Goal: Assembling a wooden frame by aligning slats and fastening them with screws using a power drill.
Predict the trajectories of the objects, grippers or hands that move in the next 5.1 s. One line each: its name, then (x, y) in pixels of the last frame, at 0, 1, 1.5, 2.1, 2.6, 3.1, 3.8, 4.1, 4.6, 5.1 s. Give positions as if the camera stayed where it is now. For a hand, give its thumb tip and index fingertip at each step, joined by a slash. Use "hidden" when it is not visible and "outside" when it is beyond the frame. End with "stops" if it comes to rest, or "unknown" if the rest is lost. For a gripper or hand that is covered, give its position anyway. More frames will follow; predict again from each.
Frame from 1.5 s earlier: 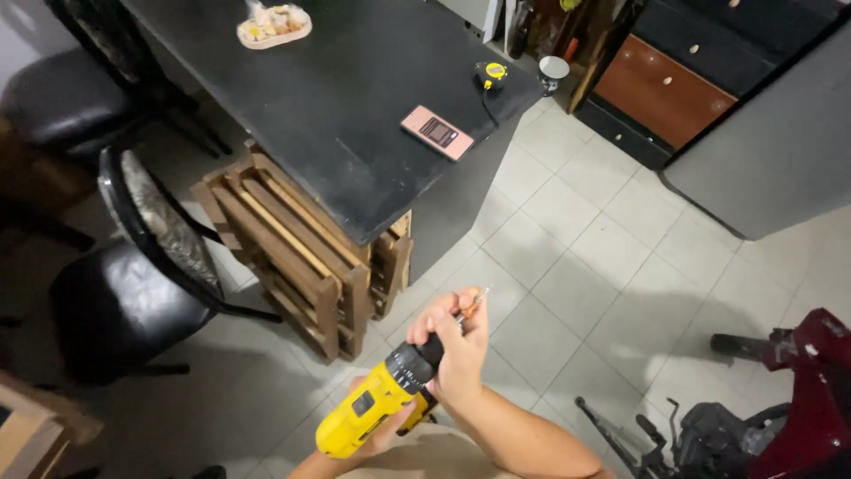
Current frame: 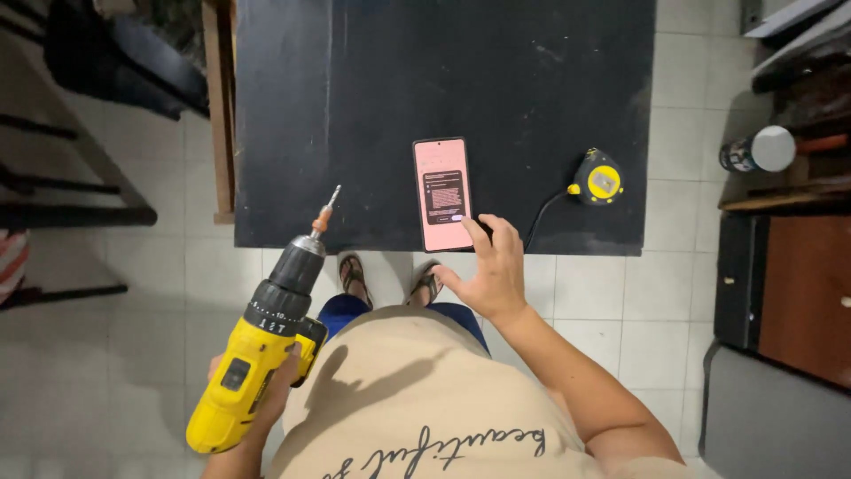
yellow cordless drill: (259, 359) (285, 387) (312, 387) (232, 380) (173, 363) (163, 394) (185, 421) (190, 421) (194, 416) (197, 417)
drill bit with orange collar: (324, 217) (379, 235) (366, 228) (305, 222) (278, 227) (224, 230) (204, 246) (213, 242) (220, 243) (226, 244)
left hand: (295, 347)/(269, 356) (340, 372)/(289, 350) (314, 400)/(295, 380) (282, 360)/(261, 335) (230, 357)/(227, 357) (217, 382)/(218, 344) (241, 402)/(240, 361) (246, 401)/(245, 362) stops
right hand: (435, 266)/(464, 220) (326, 329)/(293, 292) (313, 310)/(309, 304) (434, 285)/(433, 273) (460, 269)/(473, 257) (494, 219)/(500, 213) (488, 221)/(488, 222) (451, 264)/(455, 227) (443, 276)/(454, 224) (440, 276)/(449, 226)

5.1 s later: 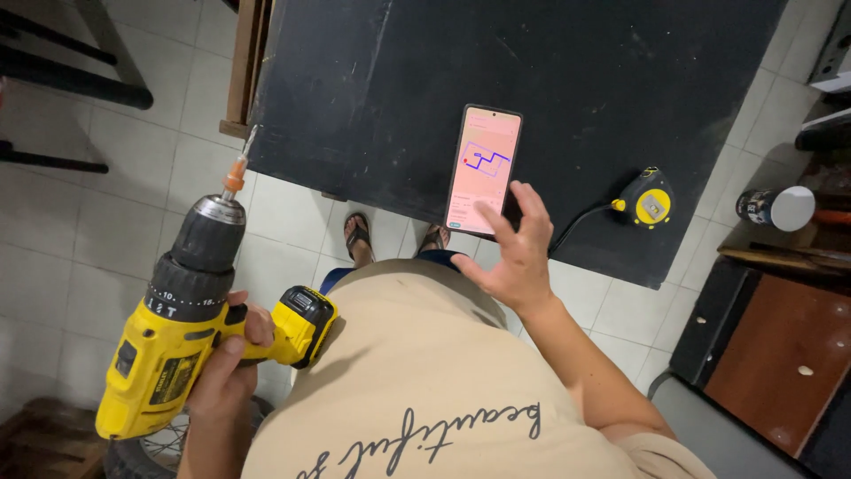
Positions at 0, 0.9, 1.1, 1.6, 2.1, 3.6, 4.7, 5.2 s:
yellow cordless drill: (175, 343) (159, 346) (157, 349) (163, 346) (165, 345) (162, 341) (178, 342) (182, 348)
drill bit with orange collar: (241, 164) (219, 159) (218, 160) (227, 158) (230, 158) (228, 157) (246, 162) (247, 165)
right hand: (455, 255)/(480, 206) (469, 241)/(518, 192) (466, 241)/(516, 192) (468, 241)/(511, 195) (468, 239)/(509, 196) (445, 231)/(474, 186) stops

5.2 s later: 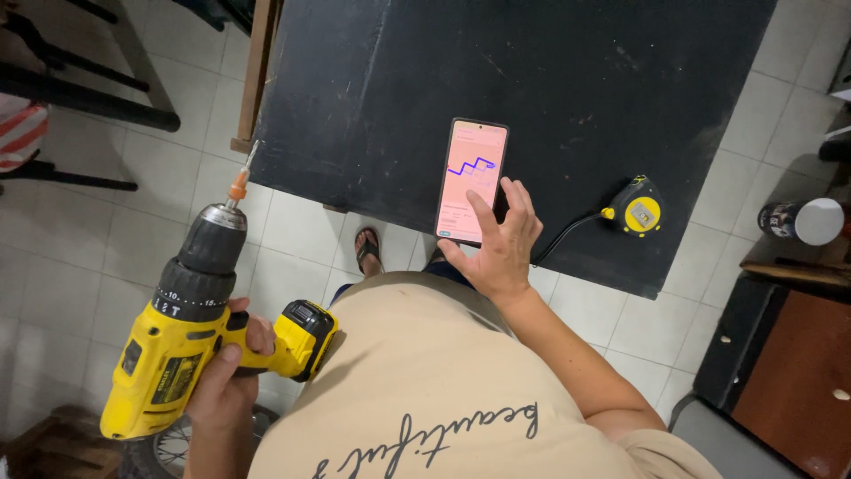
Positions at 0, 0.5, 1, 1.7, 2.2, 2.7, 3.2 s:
yellow cordless drill: (178, 343) (192, 350) (25, 373) outside outside outside outside
drill bit with orange collar: (245, 174) (250, 195) (89, 228) outside outside outside outside
left hand: (232, 350)/(242, 304) (237, 358)/(247, 315) (72, 379)/(93, 336) (19, 299)/(6, 288) outside outside outside
right hand: (441, 238)/(471, 194) (446, 242)/(480, 196) (260, 289)/(266, 275) outside outside outside outside

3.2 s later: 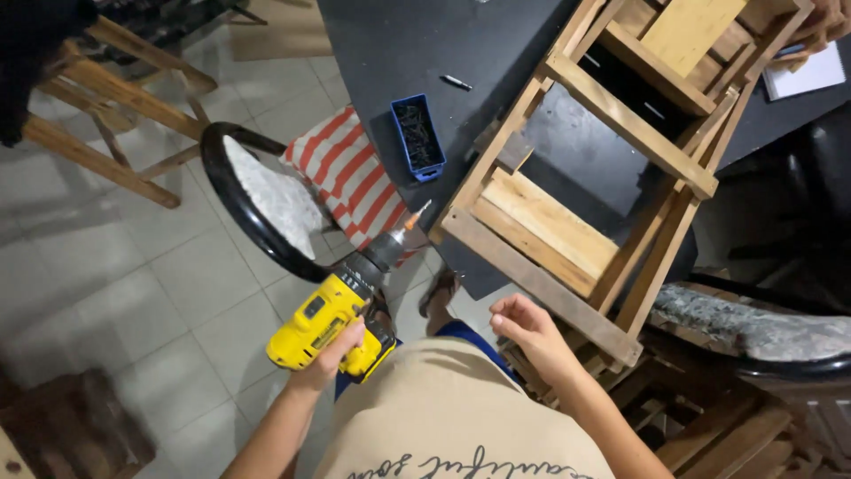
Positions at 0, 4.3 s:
yellow cordless drill: (332, 313) (388, 134)
drill bit with orange collar: (414, 220) (475, 107)
left hand: (360, 322)/(355, 338) (393, 167)/(385, 137)
right hand: (494, 317)/(491, 314) (556, 121)/(572, 93)

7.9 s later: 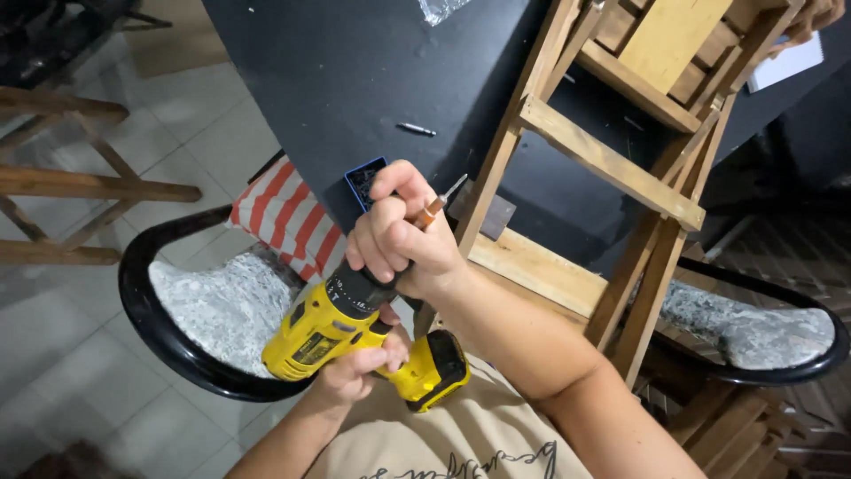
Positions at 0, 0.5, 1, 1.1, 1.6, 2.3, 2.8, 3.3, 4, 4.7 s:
yellow cordless drill: (340, 325) (295, 318) (272, 338) (272, 344) (311, 288) (342, 288) (336, 307) (325, 310) (342, 307) (330, 318)
silver screwdriver bit: (416, 129) (416, 129) (415, 134) (415, 135) (413, 146) (440, 169) (428, 183) (426, 199) hidden hidden
left hand: (380, 348)/(394, 321) (336, 350)/(346, 309) (316, 357)/(321, 319) (320, 360)/(325, 323) (352, 317)/(364, 287) (380, 308)/(396, 282) (384, 309)/(387, 293) (376, 327)/(383, 324) (390, 322)/(401, 306) (381, 327)/(390, 317)
right hand: (378, 230)/(373, 198) (400, 148)/(404, 145) (417, 140)/(424, 120) (417, 140)/(421, 114) (423, 137)/(425, 128) (420, 160)/(423, 177) (383, 171)/(410, 206) (352, 235)/(371, 212) (460, 155)/(432, 203) (405, 195)/(390, 196)

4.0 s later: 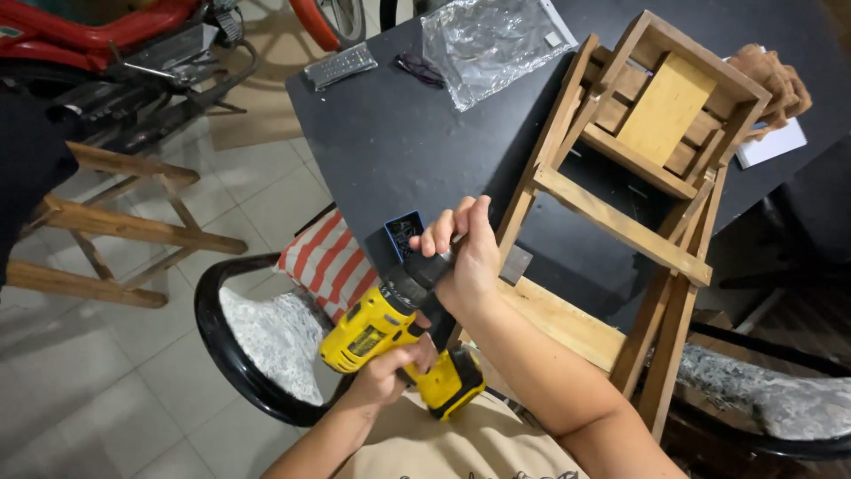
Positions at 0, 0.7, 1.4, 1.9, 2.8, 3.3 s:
yellow cordless drill: (380, 322) (368, 334) (298, 378) (313, 368) (354, 339) (355, 331)
silver screwdriver bit: hidden hidden (352, 273) (379, 267) (426, 250) (422, 245)
black screw: hidden hidden hidden hidden (552, 208) (490, 155)
left hand: (418, 343)/(428, 330) (409, 354)/(416, 345) (336, 390)/(336, 374) (350, 385)/(350, 367) (387, 358)/(387, 340) (389, 349)/(386, 332)
right hand: (481, 198)/(458, 235) (438, 226)/(425, 229) (426, 253)/(422, 249) (410, 256)/(415, 245) (551, 210)/(551, 210) (550, 163)/(551, 163)

